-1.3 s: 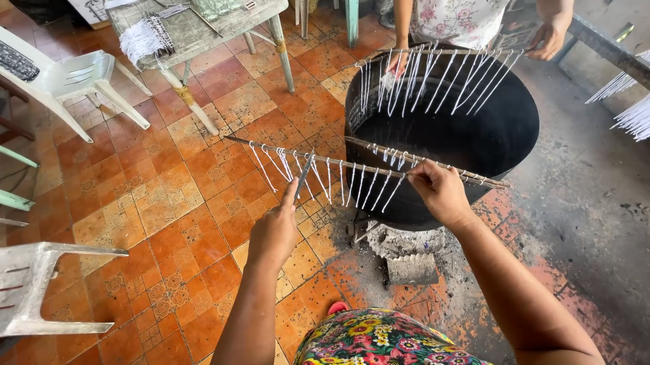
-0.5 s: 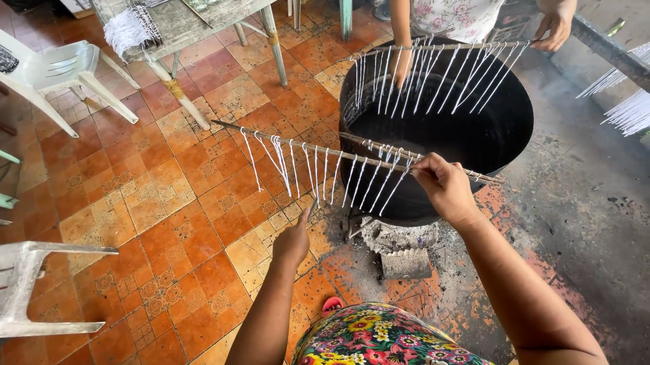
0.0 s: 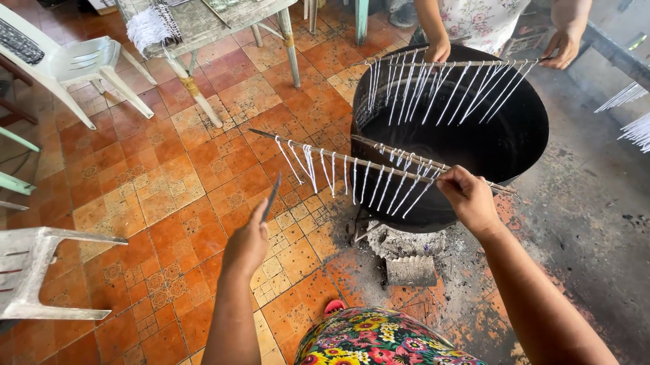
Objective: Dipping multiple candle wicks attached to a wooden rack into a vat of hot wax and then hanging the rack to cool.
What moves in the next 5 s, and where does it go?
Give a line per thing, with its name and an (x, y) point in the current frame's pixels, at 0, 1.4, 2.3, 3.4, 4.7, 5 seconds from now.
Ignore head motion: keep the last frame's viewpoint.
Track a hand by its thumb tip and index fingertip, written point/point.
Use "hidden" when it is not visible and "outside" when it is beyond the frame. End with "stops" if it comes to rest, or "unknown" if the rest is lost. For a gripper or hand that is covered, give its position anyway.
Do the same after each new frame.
metal knife: (271, 198) (384, 192) (371, 187) (345, 179) (324, 178) (303, 172)
wooden stick with white wicks: (347, 158) (331, 164) (328, 164) stops
left hand: (259, 229)/(261, 203) (354, 237)/(369, 201) (343, 231)/(354, 196) (323, 222)/(329, 187) (304, 218)/(310, 185) (290, 210)/(291, 177)
right hand: (438, 185)/(436, 182) (417, 198)/(420, 194) stops

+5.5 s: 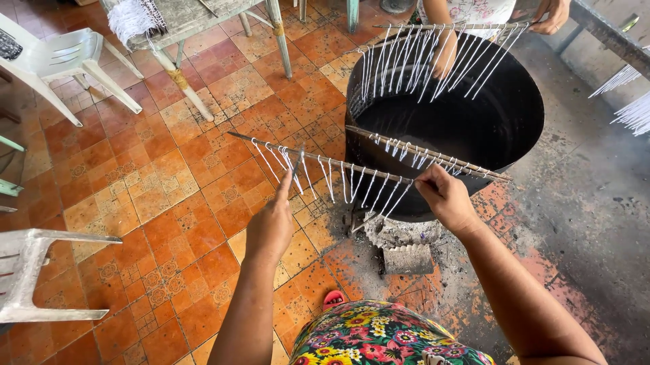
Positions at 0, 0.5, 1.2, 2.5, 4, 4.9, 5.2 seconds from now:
metal knife: (298, 162) (279, 161) (287, 183) (283, 168) (302, 204) (300, 201) (271, 203)
wooden stick with white wicks: (325, 159) (326, 160) (331, 159) (335, 160) (341, 151) (349, 149) (365, 151)
left hand: (283, 205)/(283, 172) (267, 202)/(265, 169) (272, 219)/(274, 187) (270, 208)/(271, 173) (290, 236)/(296, 211) (291, 228)/(296, 205) (265, 235)/(270, 206)
right hand: (419, 185)/(419, 183) (423, 187)/(422, 183) (426, 187)/(426, 184) (431, 189)/(432, 188) (444, 184)/(443, 183) (452, 186)/(450, 185) (463, 190)/(462, 191)

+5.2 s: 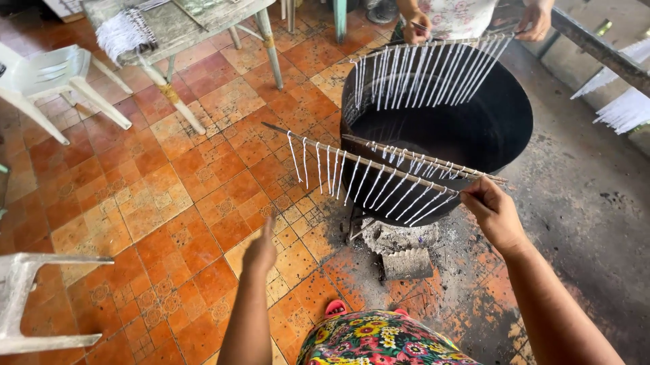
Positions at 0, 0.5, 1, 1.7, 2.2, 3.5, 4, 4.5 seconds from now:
metal knife: (272, 216) (411, 117) (483, 156) (602, 235) (614, 176) outside outside outside
wooden stick with white wicks: (366, 161) (459, 204) (623, 272) outside outside outside outside outside
left hand: (267, 249)/(271, 220) (388, 161)/(396, 154) (484, 195)/(501, 181) (602, 260)/(598, 259) (626, 212)/(615, 192) outside outside outside
right hand: (464, 196)/(463, 197) (548, 269)/(549, 274) outside outside outside outside outside outside

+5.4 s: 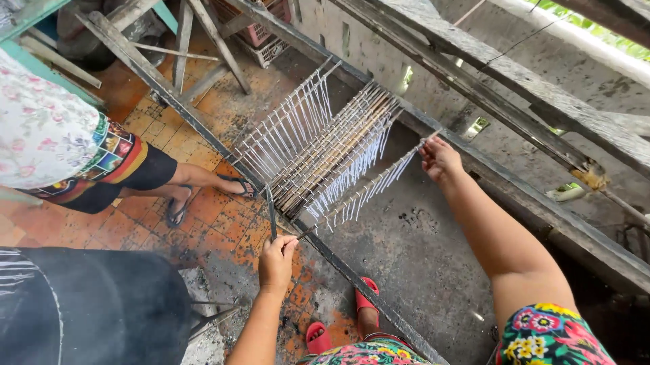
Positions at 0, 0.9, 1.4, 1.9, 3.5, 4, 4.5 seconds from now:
metal knife: (271, 213) (267, 210) (257, 216) (261, 210) hidden hidden outside
wooden stick with white wicks: (368, 186) (352, 171) (351, 166) (353, 168) hidden hidden hidden
left hand: (295, 242)/(293, 240) (299, 231)/(294, 232) (292, 233)/(290, 234) (296, 228)/(292, 229) unknown
right hand: (428, 137)/(433, 137) (395, 116)/(399, 118) (393, 117)/(396, 121) (391, 118)/(394, 121) unknown

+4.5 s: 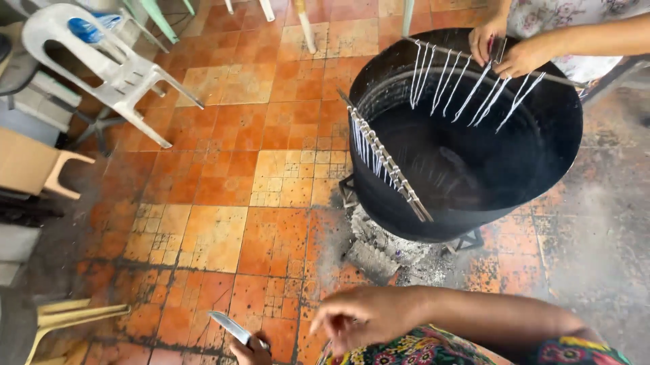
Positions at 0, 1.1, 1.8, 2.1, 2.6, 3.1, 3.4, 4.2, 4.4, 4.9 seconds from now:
metal knife: (234, 330) (377, 108) (353, 61) (354, 65) (352, 72) (353, 65) (351, 68) (360, 54) (365, 49) (363, 65)
wooden stick with white wicks: (387, 156) (387, 156) (383, 140) (383, 143) (383, 141) (380, 137) (378, 137) (398, 132) (412, 127) (410, 136)
wooden stick with white wicks: (383, 158) (383, 158) (378, 141) (378, 144) (379, 142) (375, 136) (374, 136) (392, 131) (405, 125) (403, 133)
left hand: (250, 335)/(244, 333) (363, 104)/(371, 99) (347, 66)/(343, 71) (353, 74)/(343, 79) (353, 75)/(342, 87) (352, 73)/(336, 90) (351, 73)/(334, 91) (357, 65)/(346, 80) (364, 58)/(354, 73) (360, 71)/(350, 86)
right hand: (335, 345)/(313, 335) (326, 154)/(350, 134) (442, 201)/(429, 209) (441, 198)/(424, 205) (444, 196)/(430, 204) (441, 191)/(418, 195) (439, 191)/(417, 196) (470, 195)/(445, 198) (499, 189)/(472, 191) (499, 189)/(471, 196)

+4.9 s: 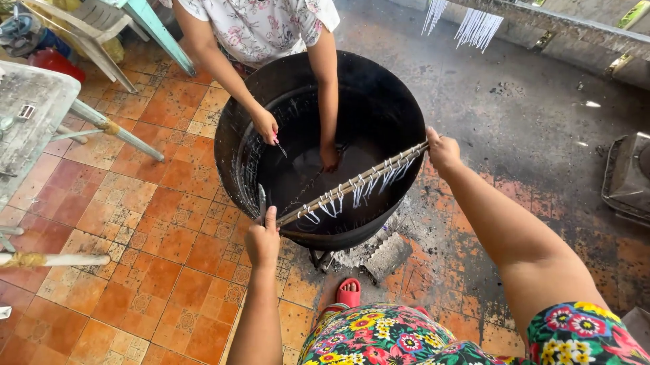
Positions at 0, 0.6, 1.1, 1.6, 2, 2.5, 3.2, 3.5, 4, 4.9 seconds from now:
metal knife: (262, 203) (280, 220) (326, 208) (364, 198) (343, 159) (317, 107) hidden hidden hidden (272, 152)
wooden stick with white wicks: (352, 181) (357, 200) (363, 202) (364, 200) (339, 160) (317, 108) hidden hidden hidden (275, 140)
wooden stick with white wicks: (353, 187) (358, 204) (364, 206) (364, 207) stops
left hand: (273, 208)/(275, 225) (286, 228)/(283, 242) (318, 216)/(315, 213) (355, 206)/(355, 200) (333, 169)/(335, 163) (304, 116)/(307, 111) (279, 53)/(274, 43) (267, 43)/(264, 32) (224, 23)/(227, 8) (257, 144)/(262, 139)
right hand: (430, 128)/(428, 151) (428, 145)/(427, 165) (372, 213)/(370, 187) (359, 225)/(364, 200) (359, 227)/(362, 198) (359, 227)/(361, 198) (358, 225)/(360, 197) (358, 225)/(360, 197) (358, 222)/(360, 196) (399, 127)/(398, 100)

